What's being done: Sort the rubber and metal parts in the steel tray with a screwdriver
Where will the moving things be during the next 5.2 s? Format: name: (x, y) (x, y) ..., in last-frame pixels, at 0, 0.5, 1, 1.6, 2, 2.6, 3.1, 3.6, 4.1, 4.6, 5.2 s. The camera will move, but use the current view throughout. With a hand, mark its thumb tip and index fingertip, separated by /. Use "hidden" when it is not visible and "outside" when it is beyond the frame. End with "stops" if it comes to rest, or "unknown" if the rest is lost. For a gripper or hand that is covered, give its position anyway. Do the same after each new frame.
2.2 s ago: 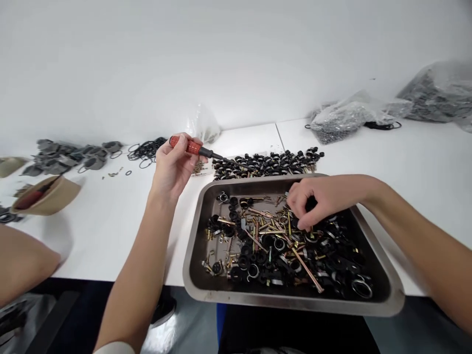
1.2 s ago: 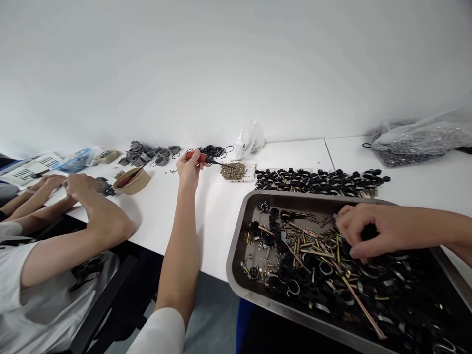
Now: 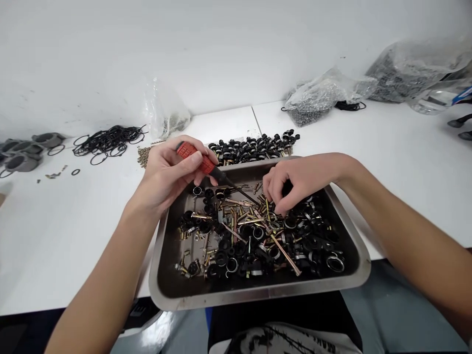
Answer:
red and black handled screwdriver: (215, 173) (214, 170) (217, 171) (223, 184) (211, 186) (210, 163) (212, 163) (221, 164) (217, 163) (199, 150) (188, 148)
left hand: (206, 155)/(205, 155) (206, 150)/(202, 152) (207, 151)/(204, 153) (214, 159)/(208, 163) (206, 163)/(206, 165) (197, 143)/(196, 146) (200, 146)/(198, 147) (206, 155)/(208, 152) (202, 149)/(203, 150) (174, 133)/(178, 138) (166, 129)/(169, 137)
right hand: (277, 218)/(289, 218) (276, 216)/(269, 215) (280, 221)/(298, 216) (276, 217)/(304, 210) (276, 217)/(298, 210) (264, 193)/(259, 198) (278, 200)/(291, 203) (280, 200)/(287, 203) (275, 197)/(287, 204) unknown

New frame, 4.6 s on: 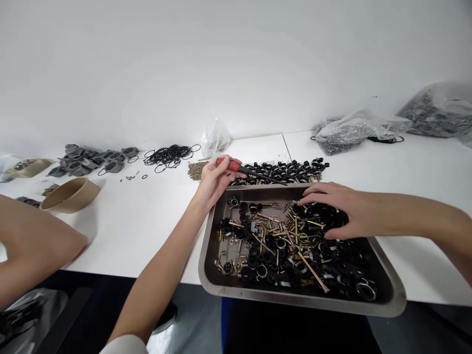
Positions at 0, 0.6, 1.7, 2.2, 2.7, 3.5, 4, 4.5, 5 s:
red and black handled screwdriver: (244, 170) (235, 167) (221, 161) (223, 160) (240, 167) (261, 178) stops
left hand: (229, 157)/(231, 161) (223, 153)/(224, 158) (208, 150)/(210, 154) (207, 147)/(210, 152) (227, 154)/(229, 157) (250, 169)/(253, 167) stops

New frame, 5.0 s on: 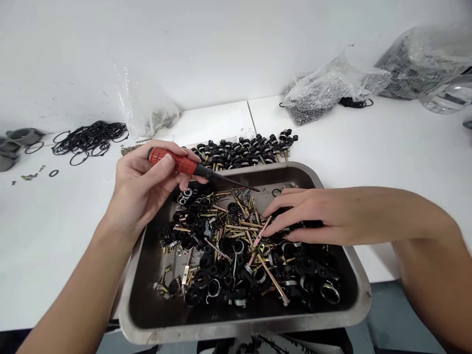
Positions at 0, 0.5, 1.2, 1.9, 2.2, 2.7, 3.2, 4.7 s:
red and black handled screwdriver: (201, 171) (210, 183) (190, 189) (189, 171) (206, 186) (219, 203) (213, 187) (71, 126)
left hand: (176, 159)/(181, 157) (187, 177)/(195, 166) (173, 176)/(182, 170) (162, 156)/(168, 154) (179, 170)/(194, 167) (195, 199)/(203, 186) (185, 176)/(197, 169) outside
right hand: (291, 236)/(264, 241) (305, 255)/(280, 245) (304, 246)/(283, 246) (304, 243)/(293, 248) (291, 216)/(280, 221) (295, 220)/(284, 221) (279, 199)/(280, 207) (279, 175)/(296, 184)

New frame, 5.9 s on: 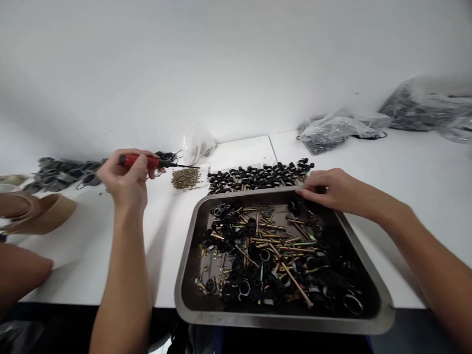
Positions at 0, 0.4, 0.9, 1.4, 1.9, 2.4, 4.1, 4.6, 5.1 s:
red and black handled screwdriver: (158, 162) (265, 203) (273, 210) (255, 197) (227, 179) (154, 156) hidden hidden (176, 170)
left hand: (150, 157)/(146, 157) (252, 210)/(257, 198) (262, 220)/(273, 210) (241, 202)/(245, 189) (210, 170)/(215, 169) (124, 146)/(136, 153) unknown
right hand: (297, 193)/(311, 201) (303, 175)/(330, 184) (302, 177)/(330, 183) (301, 179)/(330, 185) (297, 183)/(319, 191) (297, 184)/(319, 192) (309, 201)/(297, 206) (310, 212)/(302, 217) (302, 220)/(295, 222)

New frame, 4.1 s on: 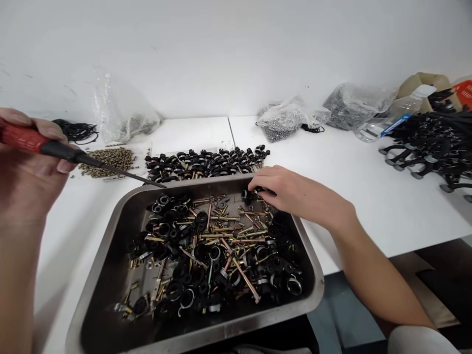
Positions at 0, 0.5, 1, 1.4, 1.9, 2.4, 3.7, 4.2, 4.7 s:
red and black handled screwdriver: hidden hidden (72, 150) (95, 155) (105, 162) (99, 164) (128, 189) (103, 184) (13, 154)
right hand: (263, 191)/(251, 197) (263, 202)/(256, 208) (256, 211)/(249, 213) (222, 198)/(215, 203) (204, 215)/(185, 213) (211, 207)/(199, 208) unknown

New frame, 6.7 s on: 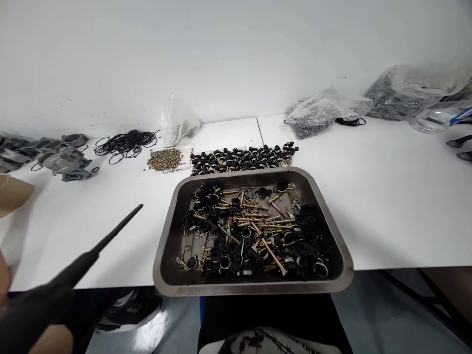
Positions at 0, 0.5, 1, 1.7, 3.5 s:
red and black handled screwdriver: hidden hidden (142, 137) (158, 160) (172, 168)

